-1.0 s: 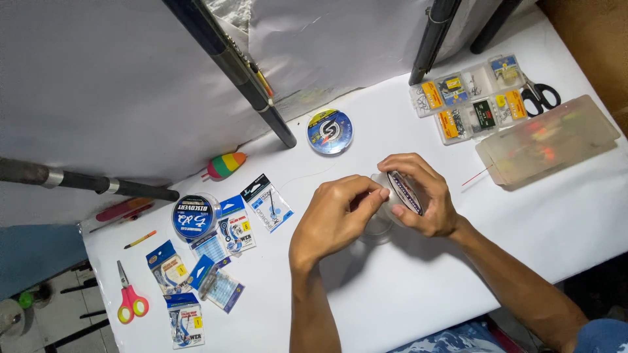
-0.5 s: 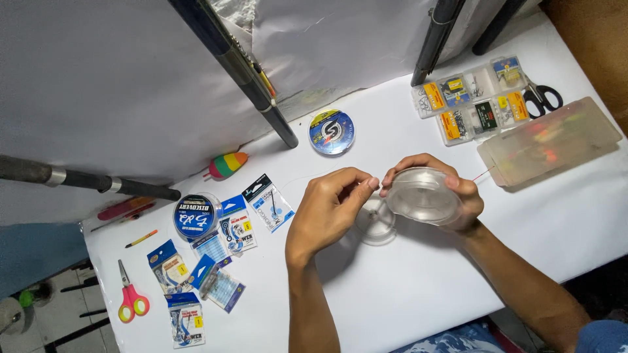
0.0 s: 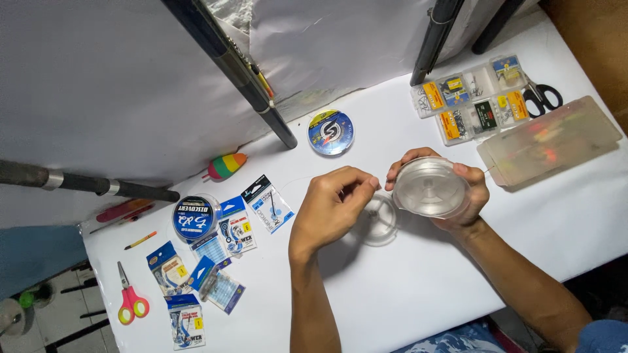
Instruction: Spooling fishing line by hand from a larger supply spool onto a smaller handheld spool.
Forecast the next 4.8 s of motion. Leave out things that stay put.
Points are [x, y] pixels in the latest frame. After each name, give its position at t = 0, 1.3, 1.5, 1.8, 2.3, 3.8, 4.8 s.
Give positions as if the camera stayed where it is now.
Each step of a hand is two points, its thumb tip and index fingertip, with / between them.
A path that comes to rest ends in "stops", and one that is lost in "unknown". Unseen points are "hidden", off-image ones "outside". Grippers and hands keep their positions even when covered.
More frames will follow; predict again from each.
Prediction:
clear plastic fishing line spool: [430, 188] [431, 166] [428, 166] [416, 176] [410, 174] [420, 187] [396, 204]
left hand: [372, 183]/[377, 189] [427, 221]/[415, 237] [430, 221]/[419, 239] [430, 227]/[416, 241] [409, 207]/[411, 212] [413, 217]/[411, 226] [352, 163]/[363, 183]
right hand: [459, 167]/[403, 156] [456, 142]/[412, 134] [456, 143]/[411, 134] [441, 169]/[417, 143] [412, 185]/[405, 147] [423, 194]/[413, 155] [398, 214]/[373, 184]

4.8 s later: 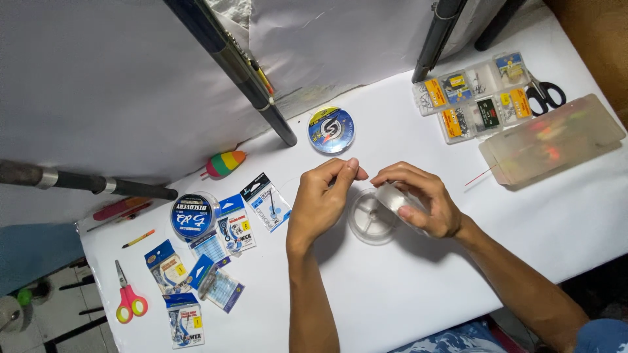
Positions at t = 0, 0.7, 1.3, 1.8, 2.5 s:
clear plastic fishing line spool: [398, 202] [435, 171] [432, 167] [431, 160] [419, 172]
left hand: [354, 160]/[365, 180] [366, 205]/[358, 229] [356, 211]/[356, 229] [403, 227]/[393, 244] [433, 239]/[417, 253]
right hand: [400, 212]/[376, 181] [459, 143]/[406, 142] [458, 137]/[412, 131] [443, 141]/[401, 141] [437, 169]/[430, 138]

